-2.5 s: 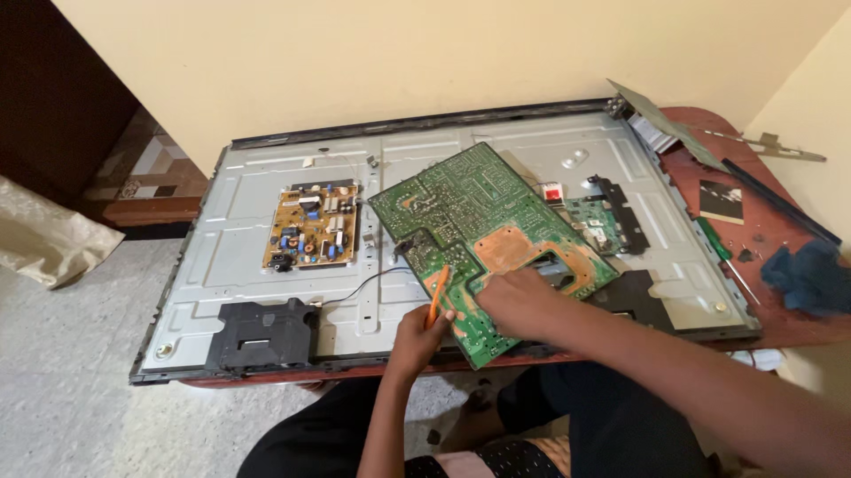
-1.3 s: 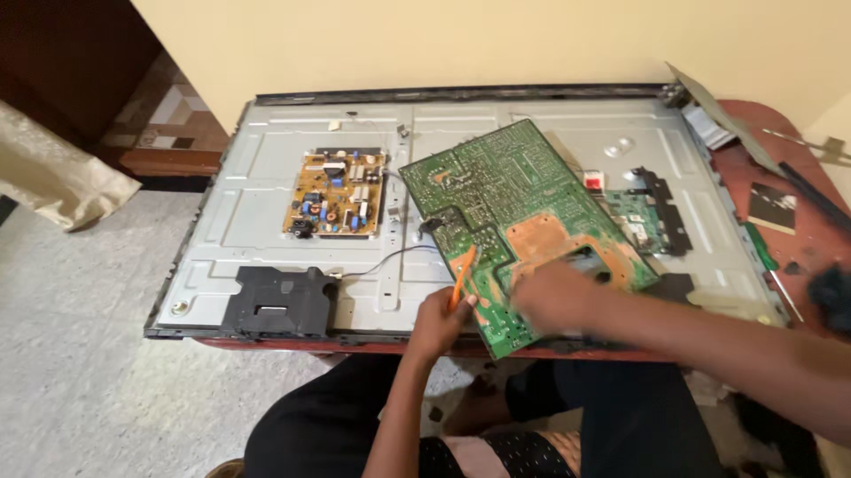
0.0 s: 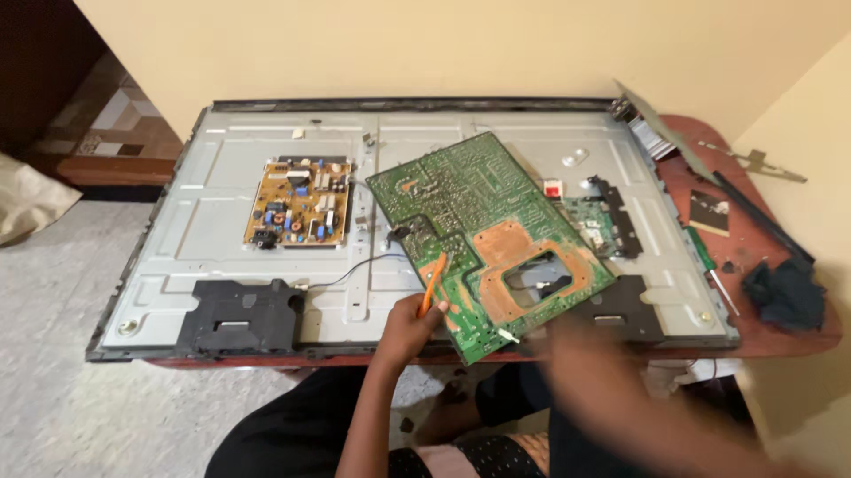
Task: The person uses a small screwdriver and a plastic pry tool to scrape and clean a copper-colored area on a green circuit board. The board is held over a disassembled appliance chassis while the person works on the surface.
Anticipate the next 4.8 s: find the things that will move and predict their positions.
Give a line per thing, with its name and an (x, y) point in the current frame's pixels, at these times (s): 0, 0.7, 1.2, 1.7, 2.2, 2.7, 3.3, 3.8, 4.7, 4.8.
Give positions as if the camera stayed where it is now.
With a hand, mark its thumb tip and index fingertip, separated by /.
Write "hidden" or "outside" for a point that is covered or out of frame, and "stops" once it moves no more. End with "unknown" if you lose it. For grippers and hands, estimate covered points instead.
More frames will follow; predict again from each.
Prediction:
large green circuit board: (487, 242) (486, 245) (480, 251) (479, 247) (482, 247) (465, 251) (477, 231) (481, 228) (484, 258) (492, 267)
orange plastic brush tool: (429, 295) (421, 299) (414, 302) (414, 301) (417, 305) (402, 300) (409, 277) (416, 275) (415, 310) (421, 317)
small red and black screwdriver: (521, 343) (530, 393) (524, 415) (520, 431) (537, 372) (552, 353) hidden hidden hidden (548, 399)
left hand: (448, 306)/(435, 324) (440, 314)/(436, 327) (436, 312)/(431, 329) (434, 313)/(431, 326) (435, 309)/(430, 327) (419, 309)/(418, 323) (421, 287)/(418, 300) (428, 297)/(428, 307) (435, 325)/(434, 339) (436, 328)/(433, 343)
right hand: (558, 323)/(554, 317) (548, 432)/(528, 383) (525, 453)/(504, 421) (526, 439)/(517, 402) (549, 393)/(548, 396) (532, 337)/(543, 334) (518, 344)/(526, 345) (530, 332)/(529, 339) (563, 373)/(552, 380) (564, 370)/(553, 377)

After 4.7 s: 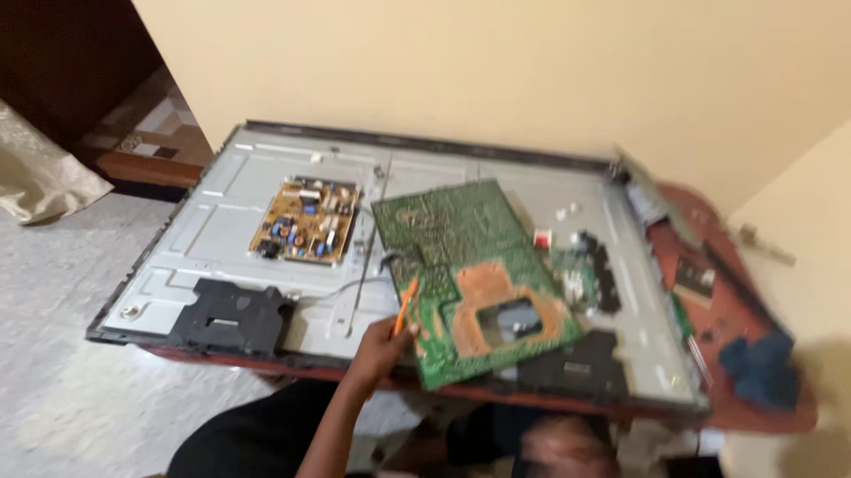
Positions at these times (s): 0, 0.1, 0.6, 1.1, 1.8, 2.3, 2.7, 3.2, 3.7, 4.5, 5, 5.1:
large green circuit board: (472, 276) (478, 286) (468, 258) (474, 269) (471, 268) (470, 267) (470, 272) (472, 271) (478, 271) stops
orange plastic brush tool: (402, 316) (406, 323) (400, 297) (404, 305) (407, 308) stops
small red and black screwdriver: hidden (514, 417) (500, 384) (522, 328) (508, 259) (490, 246) (528, 249) (524, 274) (525, 271) (513, 274) stops
left hand: (418, 332)/(415, 346) (419, 335)/(414, 350) (415, 314)/(414, 326) (417, 318)/(414, 335) stops
right hand: (531, 393)/(521, 400) (532, 391)/(522, 398) (510, 406)/(505, 417) (538, 353)/(535, 321) (494, 276)/(483, 271) (484, 257)/(487, 236) (514, 253)/(517, 238) (525, 275)/(513, 254) (501, 261)/(495, 265) (493, 270)/(497, 269) stops

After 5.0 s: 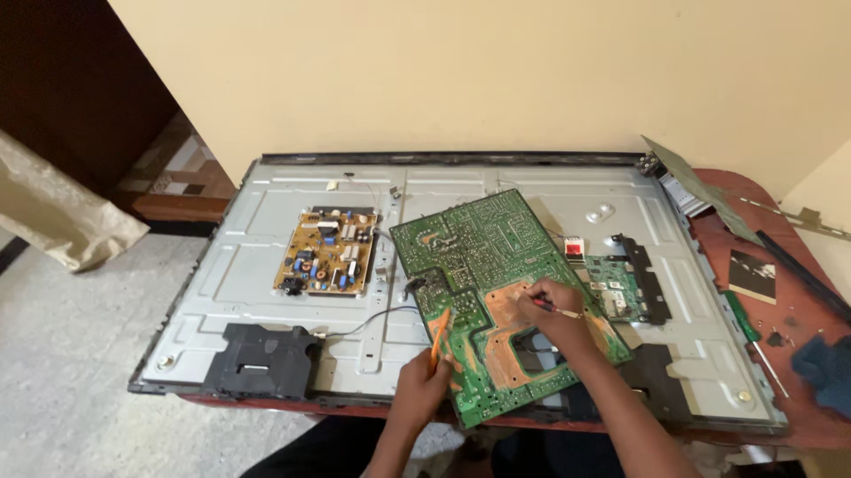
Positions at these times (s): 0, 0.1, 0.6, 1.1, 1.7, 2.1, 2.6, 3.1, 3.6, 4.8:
small red and black screwdriver: (544, 304) (544, 299) (546, 298) (544, 301) (549, 303) (551, 300) (522, 282) (508, 275) (519, 292) (549, 270)
right hand: (523, 297)/(528, 297) (522, 297)/(526, 297) (521, 298)/(526, 301) (516, 305)/(521, 306) (520, 306)/(526, 305) (521, 308)/(526, 309) (510, 306)/(511, 292) (503, 299)/(513, 279) (508, 323)/(519, 288) (532, 287)/(537, 286)

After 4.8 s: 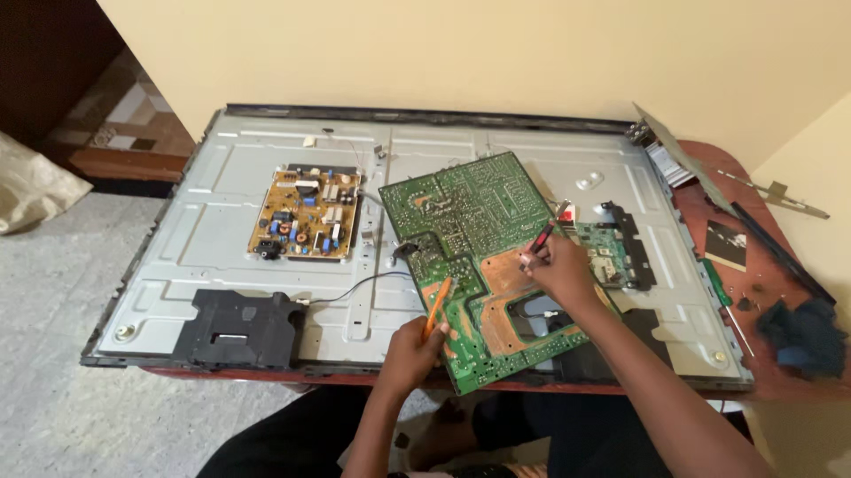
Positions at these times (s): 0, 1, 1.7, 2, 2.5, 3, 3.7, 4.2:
orange plastic brush tool: (431, 320) (435, 318) (434, 316) (434, 315) (436, 314) (436, 312) (418, 312) (425, 373)
small red and black screwdriver: (541, 239) (528, 247) (548, 256) (529, 257) (531, 246) (543, 239) (537, 306) (520, 310)
left hand: (446, 325)/(438, 341) (450, 323)/(440, 341) (450, 325)/(446, 341) (449, 325)/(446, 343) (449, 325)/(443, 341) (448, 324)/(448, 338) (426, 320)/(428, 334) (443, 349)/(457, 373)
right hand: (524, 256)/(529, 256) (510, 269)/(519, 269) (522, 270)/(522, 270) (509, 278)/(512, 275) (514, 264)/(520, 263) (524, 246)/(522, 247) (514, 306)/(516, 308) (506, 306)/(509, 310)

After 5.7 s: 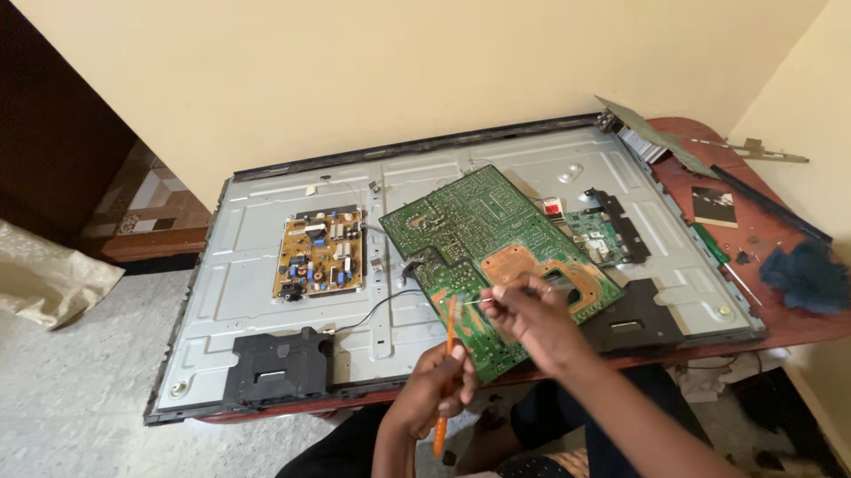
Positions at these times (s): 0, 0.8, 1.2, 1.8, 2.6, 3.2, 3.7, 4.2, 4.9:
large green circuit board: (496, 266) (496, 266) (496, 266) (496, 248) (490, 244) (495, 246) (505, 256) (509, 247) (507, 256)
orange plastic brush tool: (445, 377) (439, 367) (453, 330) (484, 346) (482, 346) (483, 340) (451, 307) (468, 302) (462, 312)
small red and black screwdriver: (509, 297) (520, 291) (540, 270) (536, 270) (538, 270) (545, 270) (547, 266) stops
left hand: (458, 344)/(466, 367) (437, 335)/(447, 358) (454, 332)/(451, 335) (504, 354)/(503, 317) (504, 350)/(504, 319) (487, 346)/(486, 317) (458, 303)/(452, 277) (476, 299)/(473, 277) (466, 318)/(474, 294)
right hand: (502, 291)/(507, 294) (503, 301)/(514, 295) (523, 279)/(522, 271) (522, 272)/(519, 265) (525, 275)/(524, 269) (526, 276)/(529, 272) (530, 264)/(533, 262) stops

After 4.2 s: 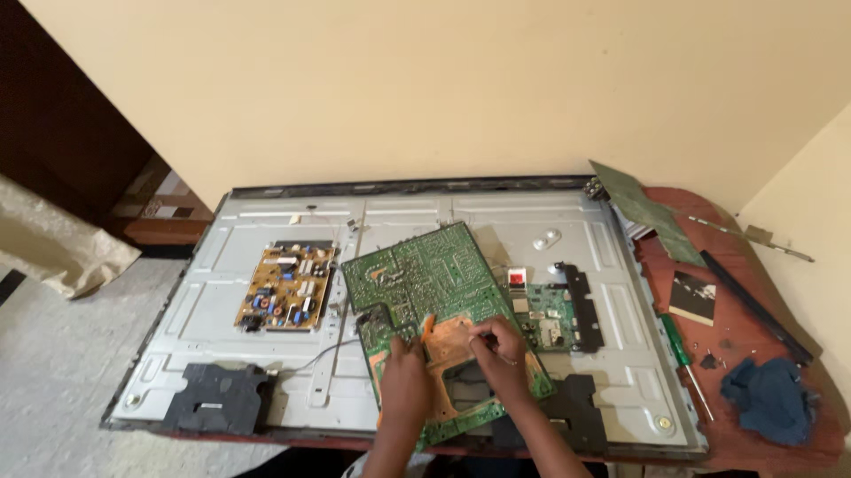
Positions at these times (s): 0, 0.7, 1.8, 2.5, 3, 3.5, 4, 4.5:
large green circuit board: (443, 328) (440, 335) (435, 339) (432, 339) (432, 342) (432, 337) (434, 338) (438, 334)
orange plastic brush tool: (407, 368) (403, 375) (403, 352) (416, 389) (409, 335) (425, 364) (436, 392) (407, 393)
small red and black screwdriver: (489, 343) (493, 344) (503, 346) (507, 345) (509, 344) (513, 338) (512, 339) (504, 341)
left hand: (416, 366)/(418, 342) (404, 382)/(419, 358) (408, 357)/(422, 336) (420, 389)/(435, 363) (411, 341)/(431, 311) (435, 366)/(448, 341) (442, 400)/(462, 368) (408, 404)/(419, 372)
right hand: (473, 337)/(475, 338) (476, 336)/(478, 335) (486, 337)/(486, 335) (490, 335)/(487, 335) (491, 333)/(489, 333) (496, 324)/(499, 317) (493, 325)/(500, 317) (483, 327)/(483, 329)

